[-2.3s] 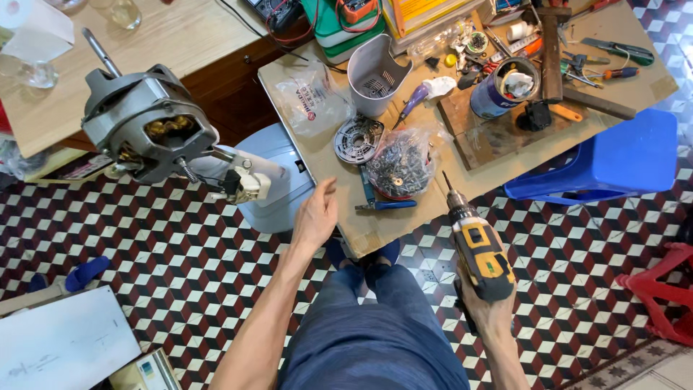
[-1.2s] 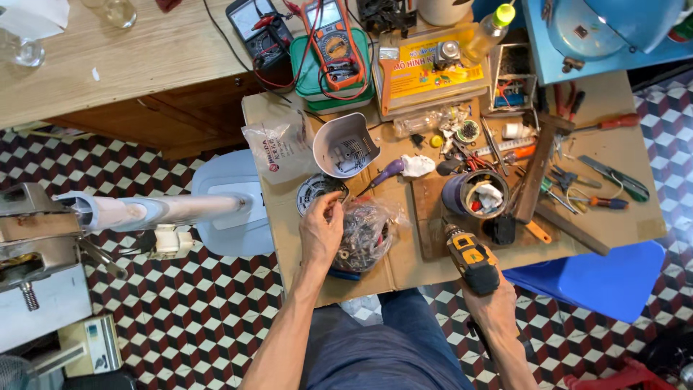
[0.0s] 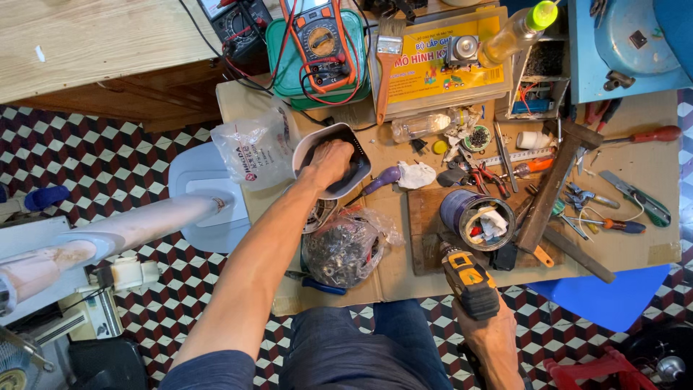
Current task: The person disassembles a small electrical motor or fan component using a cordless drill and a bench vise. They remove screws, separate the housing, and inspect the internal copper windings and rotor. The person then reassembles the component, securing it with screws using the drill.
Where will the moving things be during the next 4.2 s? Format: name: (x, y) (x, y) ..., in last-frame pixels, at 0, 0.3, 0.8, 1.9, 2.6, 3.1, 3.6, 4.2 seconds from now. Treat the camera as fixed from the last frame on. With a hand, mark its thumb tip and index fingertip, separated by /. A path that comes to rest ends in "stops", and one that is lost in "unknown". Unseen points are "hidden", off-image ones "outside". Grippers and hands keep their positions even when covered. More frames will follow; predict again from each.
yellow and black cordless drill: (470, 283) (473, 283) (467, 283) (472, 317) outside outside outside outside
small metal screw: hidden hidden hidden (322, 208) (277, 292) (201, 359) outside outside
left hand: (344, 163)/(344, 160) (337, 161)/(342, 158) (333, 165)/(341, 163) (334, 213)/(333, 201) (258, 305)/(280, 286) (171, 360)/(209, 348) outside outside
right hand: (456, 303)/(475, 292) (456, 302)/(474, 291) (452, 304)/(472, 293) (456, 338)/(470, 317) outside outside outside outside

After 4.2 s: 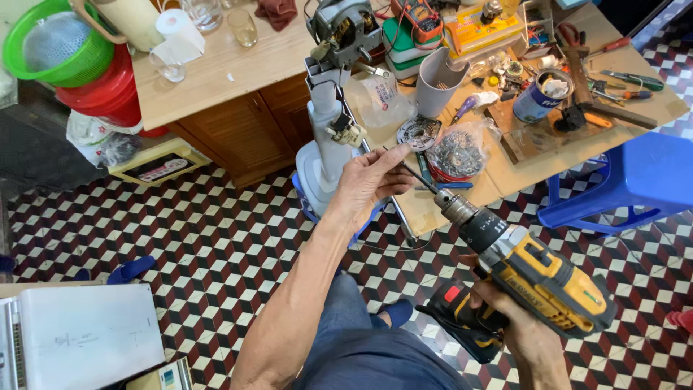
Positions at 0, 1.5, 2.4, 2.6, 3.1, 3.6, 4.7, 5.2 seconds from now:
yellow and black cordless drill: (531, 280) (481, 149) (485, 146) (486, 143) (494, 132) (504, 119) (557, 153) (515, 186)
small metal screw: (387, 149) (378, 13) (379, 10) (378, 11) (378, 8) (380, 4) hidden (380, 190)
left hand: (398, 153)/(399, 159) (384, 41)/(395, 29) (386, 37)/(395, 26) (386, 37)/(394, 25) (385, 37)/(387, 22) (388, 40)/(380, 20) (358, 190)/(360, 184) (369, 196)/(372, 193)
right hand: (481, 285)/(474, 260) (444, 159)/(437, 142) (445, 155)/(439, 136) (448, 154)/(440, 136) (451, 147)/(447, 128) (455, 136)/(450, 117) (517, 162)/(521, 142) (484, 203)/(473, 192)

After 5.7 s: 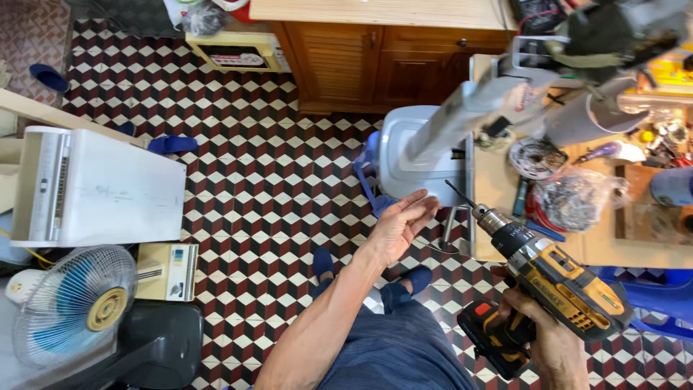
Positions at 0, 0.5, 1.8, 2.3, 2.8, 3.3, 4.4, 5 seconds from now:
yellow and black cordless drill: (552, 282) (435, 268) outside outside outside outside outside outside
small metal screw: (431, 196) (342, 169) (671, 80) outside (672, 21) (665, 23) (679, 19) (679, 19)
left hand: (421, 204)/(425, 193) (332, 167)/(336, 161) (650, 95)/(659, 84) (676, 41)/outside (652, 46)/(664, 33) (646, 46)/(655, 33) (632, 69)/outside (628, 69)/outside
right hand: (510, 292)/(501, 275) (394, 279)/(393, 256) (648, 269)/(638, 251) (672, 230)/(659, 224) (665, 225)/(651, 222) (669, 223)/(658, 197) (678, 204)/(659, 201) (681, 201)/(671, 197)

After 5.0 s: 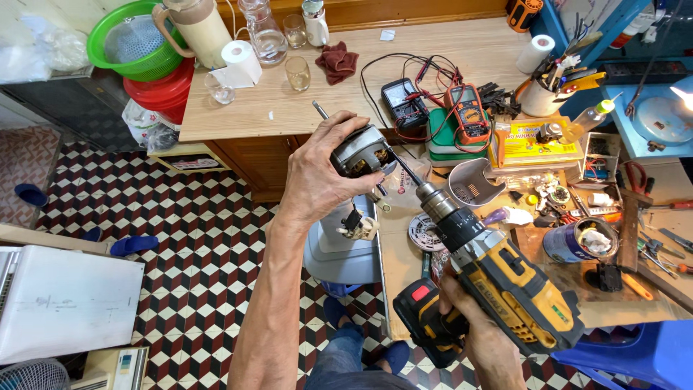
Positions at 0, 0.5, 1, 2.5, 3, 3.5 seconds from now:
yellow and black cordless drill: (502, 280) (495, 272) (500, 266) (486, 283) (494, 287) (495, 290)
left hand: (379, 179)/(364, 121) (376, 177)/(354, 113) (373, 179)/(357, 116) (380, 183)/(359, 128) (381, 186)/(361, 129) (382, 190)/(362, 135)
right hand: (448, 280)/(446, 276) (443, 275)/(437, 274) (456, 281)/(451, 254) (444, 288)/(444, 271) (446, 289)/(445, 275) (441, 292)/(441, 272)

